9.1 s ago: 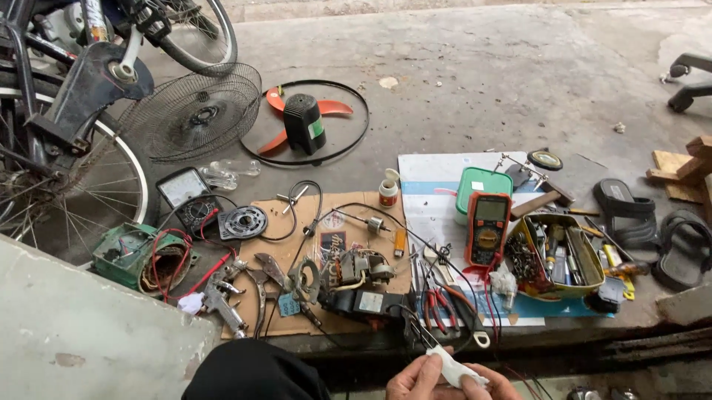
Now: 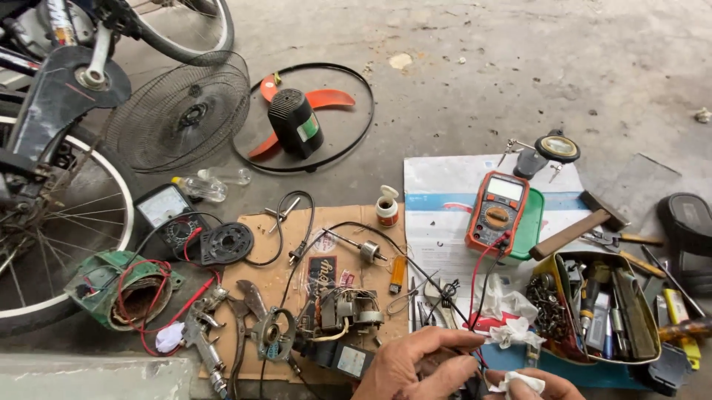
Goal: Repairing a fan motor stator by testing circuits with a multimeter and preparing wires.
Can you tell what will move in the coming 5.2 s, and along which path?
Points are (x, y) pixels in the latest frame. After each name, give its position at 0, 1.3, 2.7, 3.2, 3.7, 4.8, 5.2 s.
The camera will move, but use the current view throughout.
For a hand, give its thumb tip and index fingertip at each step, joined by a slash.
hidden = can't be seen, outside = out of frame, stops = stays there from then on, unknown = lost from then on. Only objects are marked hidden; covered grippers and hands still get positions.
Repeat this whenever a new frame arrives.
white tissue: (517, 383) (195, 302) outside (410, 394) (418, 386) (355, 371) (361, 363)
left hand: (466, 371)/(481, 346) (164, 290)/(194, 282) (411, 395)/(413, 391) (402, 386)/(403, 378) (411, 383)/(414, 378) (311, 375)/(324, 376) (314, 382)/(332, 365)
right hand: (523, 382)/(508, 376) (441, 394)/(439, 389) (439, 388)/(439, 369) (446, 381)/(447, 379) (472, 356)/(479, 351) (407, 385)/(405, 374) (426, 371)/(417, 369)

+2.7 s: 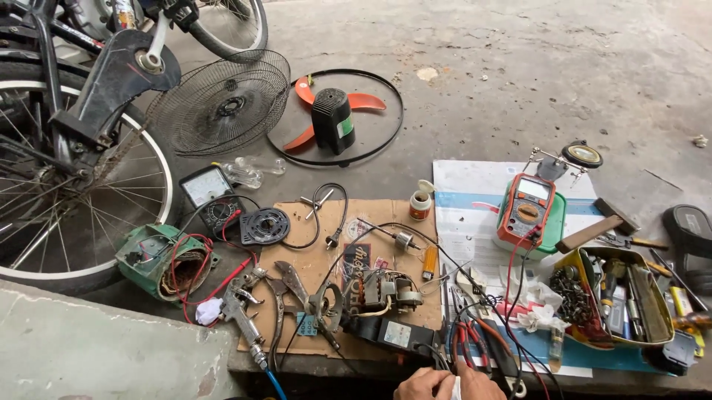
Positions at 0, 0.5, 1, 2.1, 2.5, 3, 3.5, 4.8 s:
white tissue: (455, 390) (450, 379) (453, 373) (409, 354) (409, 348) (429, 344) (417, 354) (388, 361)
metal tweezers: hidden hidden hidden (444, 361) (442, 353) (472, 347) (474, 355) (443, 366)
left hand: (449, 381)/(449, 378) (441, 372)/(441, 365) (446, 371)/(448, 366) (384, 351)/(389, 354) (384, 358)/(393, 346) (377, 360)/(383, 336) (393, 362)/(400, 343) (379, 369)/(384, 365)
right hand: (460, 381)/(457, 364) (469, 374)/(468, 372) (497, 346)/(501, 342) (449, 370)/(447, 360) (464, 357)/(453, 356) (492, 341)/(483, 340) (477, 347)/(468, 342) (467, 356)/(461, 344)

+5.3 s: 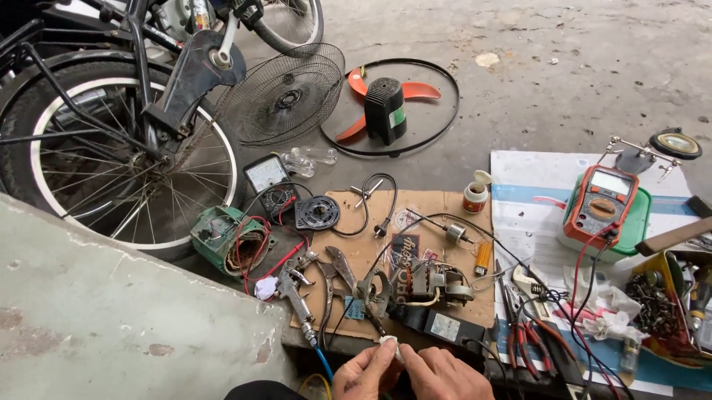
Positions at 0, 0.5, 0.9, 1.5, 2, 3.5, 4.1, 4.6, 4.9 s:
white tissue: (390, 344) (383, 290) (374, 287) (374, 290) (375, 292) hidden hidden hidden hidden
left hand: (390, 346)/(398, 351) (347, 296)/(338, 290) (362, 282)/(350, 284) (364, 283)/(353, 280) (365, 283)/(353, 279) (361, 275)/(351, 264) (362, 274)/(353, 264) (361, 273)/(348, 260) (362, 274)/(348, 260)
right hand: (416, 365)/(405, 345) (401, 306)/(393, 295) (389, 300)/(383, 290) (382, 293)/(379, 291) (378, 297)/(377, 293) (381, 290)/(386, 294) (388, 296)/(386, 290) (387, 293)/(381, 280) (382, 291)/(386, 293)

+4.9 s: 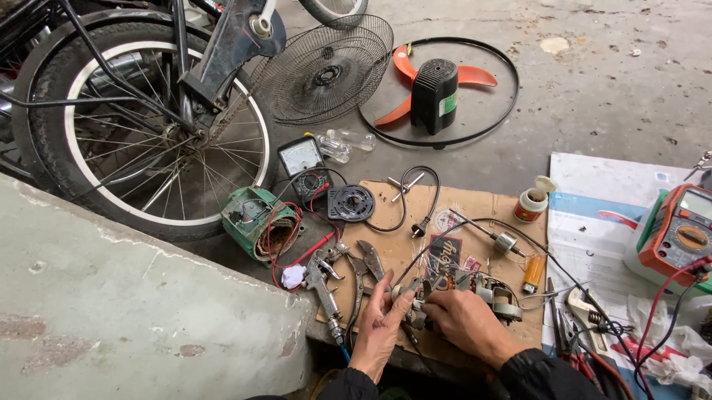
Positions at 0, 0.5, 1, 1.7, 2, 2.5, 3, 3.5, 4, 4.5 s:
white tissue: hidden hidden hidden hidden hidden (448, 313) (499, 372) outside outside outside
metal tweezers: hidden hidden hidden hidden hidden (489, 355) outside outside outside outside
left hand: (411, 293)/(392, 271) (410, 293)/(394, 271) (410, 293)/(393, 272) (412, 294)/(393, 270) (411, 294)/(391, 270) (408, 295)/(383, 274) outside/(475, 375) outside (462, 399)/(472, 388) outside/(479, 386)
right hand: (427, 310)/(431, 311) (429, 310)/(432, 309) (426, 312)/(425, 303) (428, 311)/(427, 304) (422, 306)/(425, 302) (458, 321)/(452, 334) (513, 393)/(489, 388) outside outside outside

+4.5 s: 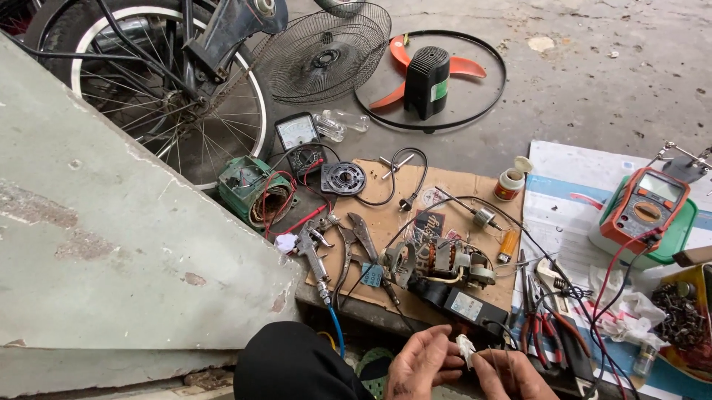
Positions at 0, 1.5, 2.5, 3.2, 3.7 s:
metal tweezers: (512, 372) (548, 356) (528, 371) (526, 367) (510, 370)
left hand: (439, 341)/(449, 332) (433, 340)/(431, 345) (447, 358)/(440, 350) (436, 337)/(438, 336) (426, 336)/(433, 333)
right hand: (478, 364)/(480, 364) (522, 353)/(513, 333) (491, 362)/(486, 357) (497, 360)/(488, 348) (473, 370)/(469, 365)

